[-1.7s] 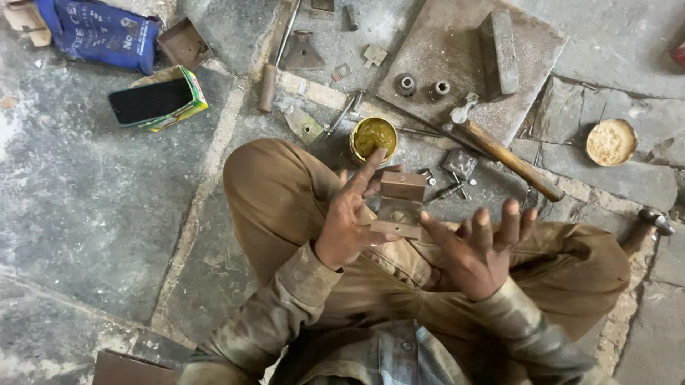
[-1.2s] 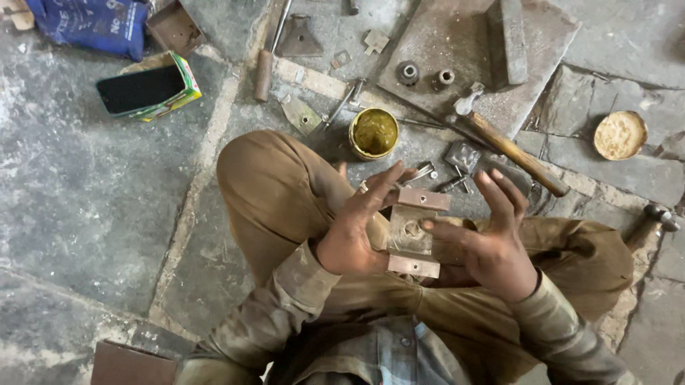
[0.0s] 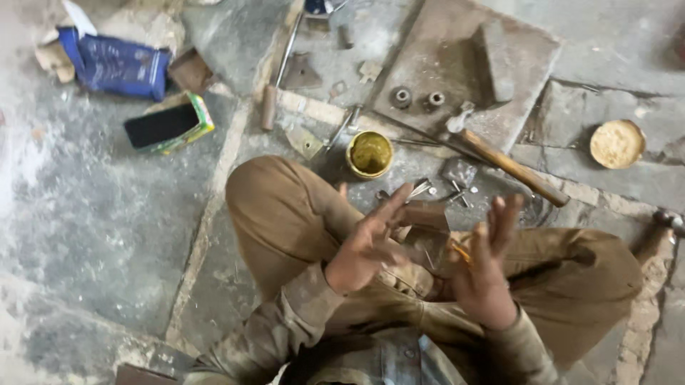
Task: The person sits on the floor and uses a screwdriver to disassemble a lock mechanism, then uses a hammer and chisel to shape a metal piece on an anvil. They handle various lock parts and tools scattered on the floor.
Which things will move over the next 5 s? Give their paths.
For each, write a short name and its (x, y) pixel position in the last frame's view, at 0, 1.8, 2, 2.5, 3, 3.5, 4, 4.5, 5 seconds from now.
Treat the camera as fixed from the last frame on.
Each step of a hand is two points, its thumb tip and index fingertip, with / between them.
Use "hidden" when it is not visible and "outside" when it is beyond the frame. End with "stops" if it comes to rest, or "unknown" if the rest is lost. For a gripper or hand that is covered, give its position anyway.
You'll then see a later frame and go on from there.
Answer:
U-shaped metal lock bracket: (422, 230) (491, 184) (475, 168) (454, 173) (484, 171) (478, 163) (487, 86) (431, 57) (425, 37)
orange-handled screwdriver: (454, 247) (433, 233) stops
tapered metal latch plate: (304, 141) (304, 141) (304, 141) (330, 91) (562, 195) (539, 188) (479, 116) (398, 18) (394, 9)
wooden-handled ball-peen hammer: (507, 164) (507, 164) (507, 164) (507, 164) (507, 164) (507, 164) (507, 164) (521, 205) (517, 215)
left hand: (408, 262)/(405, 180) (286, 132)/(303, 118) (260, 119)/(271, 100) (305, 104)/(310, 81) (449, 197)/(483, 184) (457, 194)/(479, 176) (456, 96)/(471, 78) (403, 41)/(407, 24) (400, 39)/(401, 24)
right hand: (462, 251)/(461, 225) (495, 214)/(528, 175) (478, 195)/(519, 156) (458, 200)/(512, 151) (465, 194)/(534, 157) (467, 188)/(532, 154) (518, 109)/(559, 67) (513, 204)/(525, 173) (475, 182)/(481, 162)

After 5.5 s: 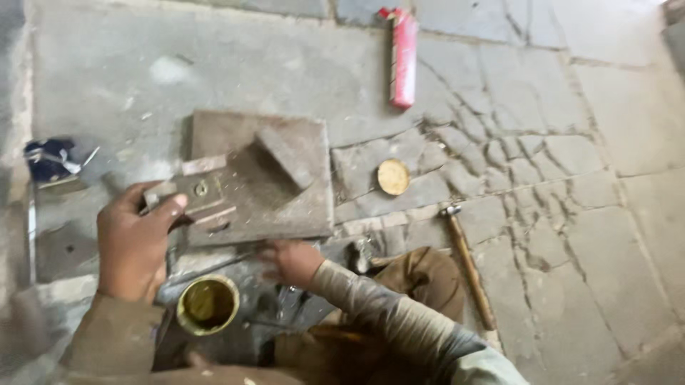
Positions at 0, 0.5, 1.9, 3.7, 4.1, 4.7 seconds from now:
U-shaped metal lock bracket: (207, 192) (232, 179) (270, 207) (255, 217) stops
tapered metal latch plate: (169, 195) (197, 181) (254, 211) (240, 223) stops
rectangular steel block: (281, 163) (284, 159) (260, 244) stops
left hand: (185, 200)/(180, 187) (202, 185)/(198, 176) (260, 204)/(255, 202) (176, 205)/(172, 203) (171, 204)/(185, 201) (284, 293)/(277, 295)
right hand: (269, 264)/(259, 252) (283, 178)/(301, 159) (290, 218)/(293, 173) (385, 223)/(387, 196) unknown

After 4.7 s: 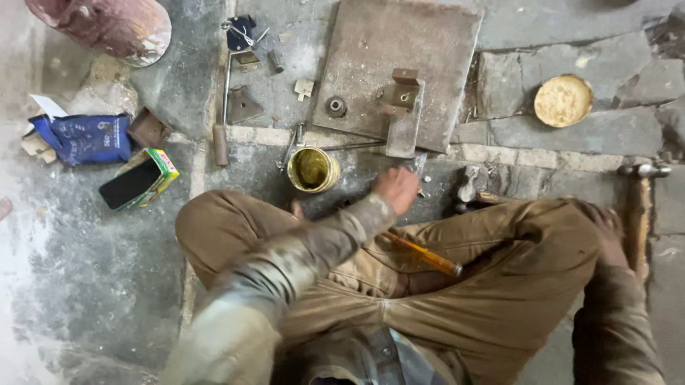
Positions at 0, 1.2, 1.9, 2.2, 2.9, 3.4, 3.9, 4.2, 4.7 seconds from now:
wooden-handled ball-peen hammer: (495, 199) (580, 175) (370, 82) (386, 137) (382, 252) stops
square metal lock cover: (415, 164) (341, 50) (345, 48) (336, 56) (275, 94) stops
left hand: (410, 180)/(404, 179) (352, 74)/(339, 44) (349, 51)/(343, 44) (349, 60)/(335, 44) (346, 50)/(346, 54) (387, 103)/(389, 105) (391, 101)/(384, 108) (393, 104)/(386, 109) (393, 110)/(380, 102)
right hand: (568, 223)/(569, 194) (573, 232)/(583, 215) (380, 114)/(376, 74) (392, 174)/(405, 134) (458, 195)/(461, 160) (416, 124)/(420, 86) (417, 122)/(414, 91) (408, 108)/(415, 103) (406, 111)/(414, 105)

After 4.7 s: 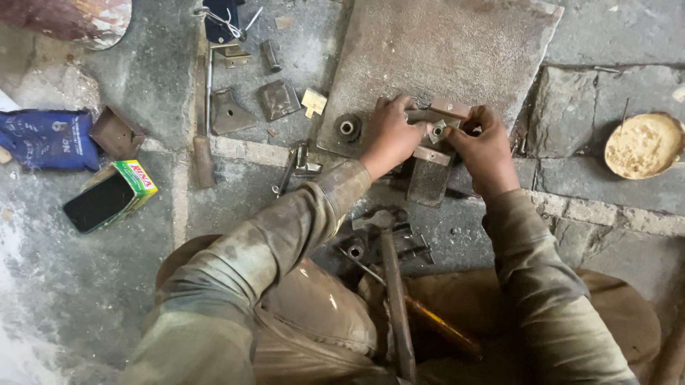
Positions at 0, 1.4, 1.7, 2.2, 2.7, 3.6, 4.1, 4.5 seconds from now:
U-shaped metal lock bracket: (441, 130) (455, 151) (455, 151) (455, 151) (457, 153) (465, 159) (456, 154) (456, 154)
tapered metal latch plate: (418, 117) (420, 176) stops
wooden-handled ball-peen hammer: (395, 291) (395, 291) (410, 300) (408, 314) (408, 314) (408, 314) (413, 304) (415, 311)
short steel punch: (271, 56) (271, 56) (271, 56) (331, 69) (403, 86) (475, 140) stops
small square metal washer: (437, 130) (449, 163) stops
left hand: (430, 125)/(414, 112) (295, 333)/(303, 316) (276, 167)/(288, 158) (294, 67)/(298, 68) (414, 83)/(424, 63) (471, 143)/(470, 128) (469, 144)/(466, 131) (465, 141)/(469, 128)
right hand: (448, 129)/(459, 119) (551, 358)/(572, 331) (406, 326)/(411, 281) (459, 271)/(467, 250) (478, 163)/(471, 164) (488, 169)/(490, 161) (393, 315)/(408, 268) (406, 313)/(420, 266)

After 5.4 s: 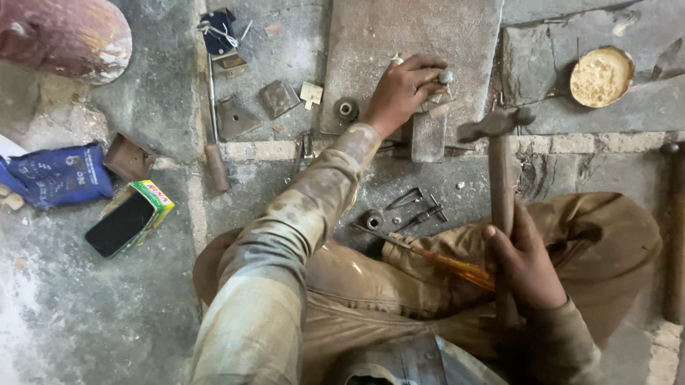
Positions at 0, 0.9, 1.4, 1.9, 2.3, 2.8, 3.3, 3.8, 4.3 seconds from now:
wooden-handled ball-peen hammer: (503, 209) (440, 293) (440, 293) (440, 293) (440, 293) (457, 288) (470, 236) (484, 181) (485, 176)
short steel punch: (444, 78) (447, 84) (442, 87) (443, 87) (443, 88) (444, 87) (435, 98) (441, 88) (439, 84)
right hand: (487, 233)/(499, 197) (457, 221)/(458, 214) (452, 115)/(452, 117) (456, 115)/(454, 117) (449, 136)/(458, 127) (442, 294)/(453, 245) (513, 223)/(544, 167) (471, 209)/(498, 163) (474, 208)/(503, 164)

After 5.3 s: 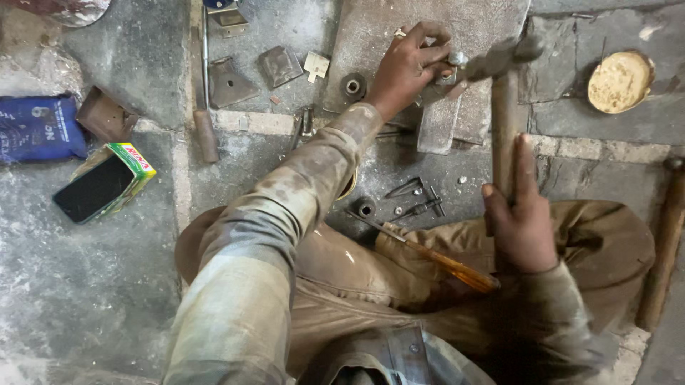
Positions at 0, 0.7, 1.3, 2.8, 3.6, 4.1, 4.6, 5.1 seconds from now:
wooden-handled ball-peen hammer: (506, 150) (527, 199) (454, 271) (454, 254) (539, 188) (544, 152) (535, 181) (530, 182)
short steel punch: (456, 61) (459, 64) (475, 50) (462, 62) (470, 72) (471, 70) (449, 52) (459, 61)
left hand: (447, 69)/(452, 54) (446, 68)/(456, 57) (471, 57)/(477, 45) (461, 74)/(454, 57) (463, 83)/(461, 68) (454, 87)/(456, 69) (449, 63)/(440, 53) (460, 75)/(452, 57)
right hand: (488, 188)/(528, 134) (509, 232)/(548, 182) (468, 127)/(477, 96) (445, 214)/(464, 163) (522, 196)/(532, 171) (519, 174)/(542, 125) (514, 202)/(551, 160) (513, 197)/(546, 156)

